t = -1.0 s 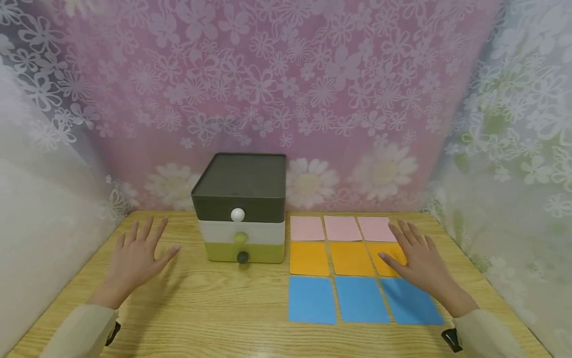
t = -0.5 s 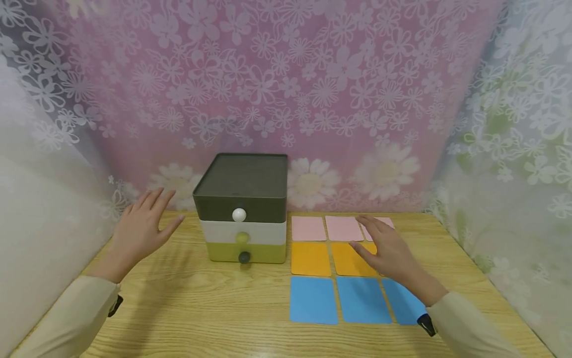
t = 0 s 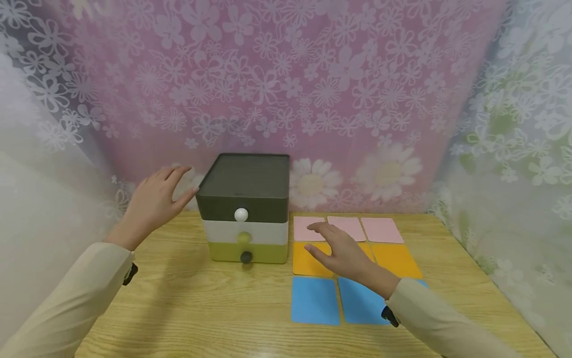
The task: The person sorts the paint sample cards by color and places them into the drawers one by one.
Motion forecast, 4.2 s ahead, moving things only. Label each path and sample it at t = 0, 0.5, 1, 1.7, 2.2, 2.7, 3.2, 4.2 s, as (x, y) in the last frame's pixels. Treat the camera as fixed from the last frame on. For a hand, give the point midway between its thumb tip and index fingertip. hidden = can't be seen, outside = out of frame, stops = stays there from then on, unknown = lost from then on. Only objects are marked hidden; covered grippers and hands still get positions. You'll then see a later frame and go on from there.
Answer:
dark green drawer with white knob: (242, 209) (242, 209) (242, 209) (242, 208) (236, 225) (233, 242) stops
left hand: (202, 179) (217, 175) (225, 181) stops
right hand: (312, 237) (271, 241) (247, 227) (243, 213) (236, 234) (232, 252) (246, 264) (323, 280)

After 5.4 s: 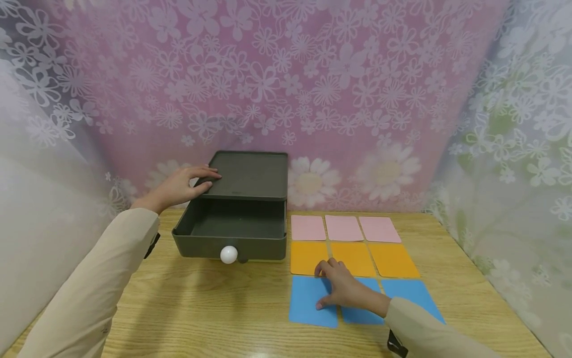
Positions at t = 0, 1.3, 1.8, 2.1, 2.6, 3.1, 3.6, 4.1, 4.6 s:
blue paint sample card: (314, 301) (326, 255) (291, 219) (255, 218) (239, 219) (239, 220) stops
right hand: (321, 290) (348, 248) (322, 217) (283, 215) (262, 213) (255, 221) (258, 221) (271, 207) (327, 234)

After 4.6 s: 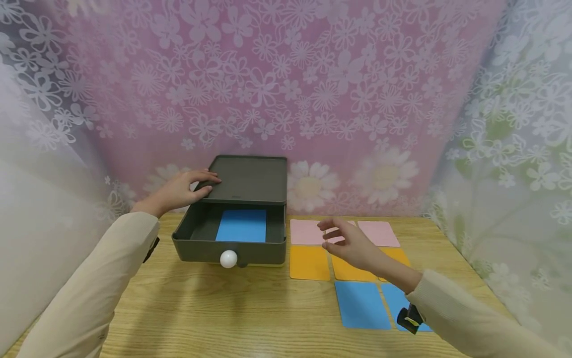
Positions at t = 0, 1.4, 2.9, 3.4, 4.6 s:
blue paint sample card: (362, 305) (362, 305) (364, 304) (345, 253) (244, 226)
right hand: (326, 236) (366, 295) (376, 290) (368, 248) (266, 221)

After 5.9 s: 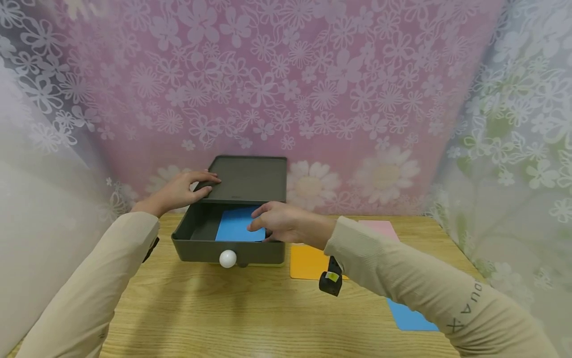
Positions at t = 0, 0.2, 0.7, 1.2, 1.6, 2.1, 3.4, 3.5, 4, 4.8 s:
blue paint sample card: (411, 315) (411, 315) (411, 315) (411, 315) (411, 315) (411, 315) (415, 307) (415, 307) (416, 307) (386, 267)
right hand: (255, 223) (256, 223) (283, 205) (341, 233) (382, 261) (410, 284) (414, 294) (414, 294) (420, 294) (403, 256)

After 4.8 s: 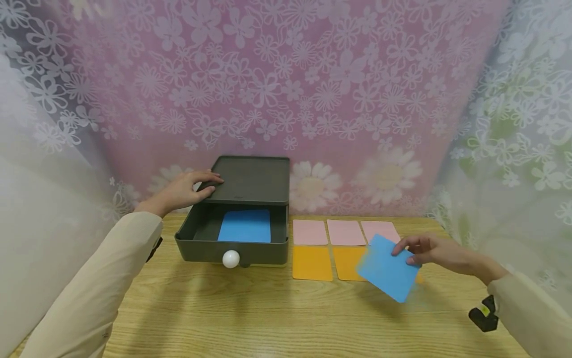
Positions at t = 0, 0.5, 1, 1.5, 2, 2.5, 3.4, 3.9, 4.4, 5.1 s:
dark green drawer with white knob: (232, 246) (232, 246) (232, 246) (232, 246) (232, 246) (232, 246) (232, 246) (232, 246) (234, 235) (241, 213)
blue paint sample card: (390, 268) (331, 230) (264, 228) (246, 225) (245, 225) (245, 229) (246, 225) (246, 225) (246, 225) hidden
right hand: (407, 258) (358, 226) (291, 222) (265, 221) (259, 223) (263, 221) (243, 264) (234, 261) (237, 246) (246, 221)

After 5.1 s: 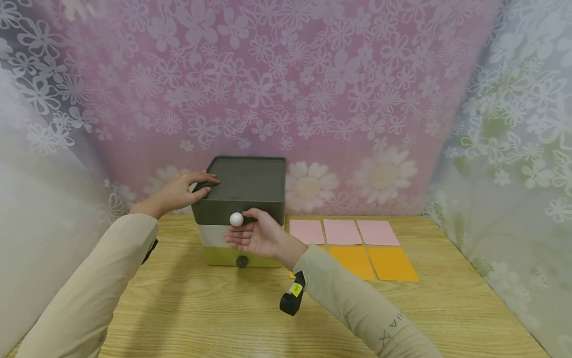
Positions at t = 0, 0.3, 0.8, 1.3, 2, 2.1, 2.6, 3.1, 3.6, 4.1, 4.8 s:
white drawer with green knob: (240, 237) (240, 237) (241, 236) (236, 260) (234, 267) stops
right hand: (242, 221) (242, 243) (244, 241) (237, 268) (238, 278) (244, 282) (305, 270) (325, 246) (320, 258) (318, 259) (330, 266)

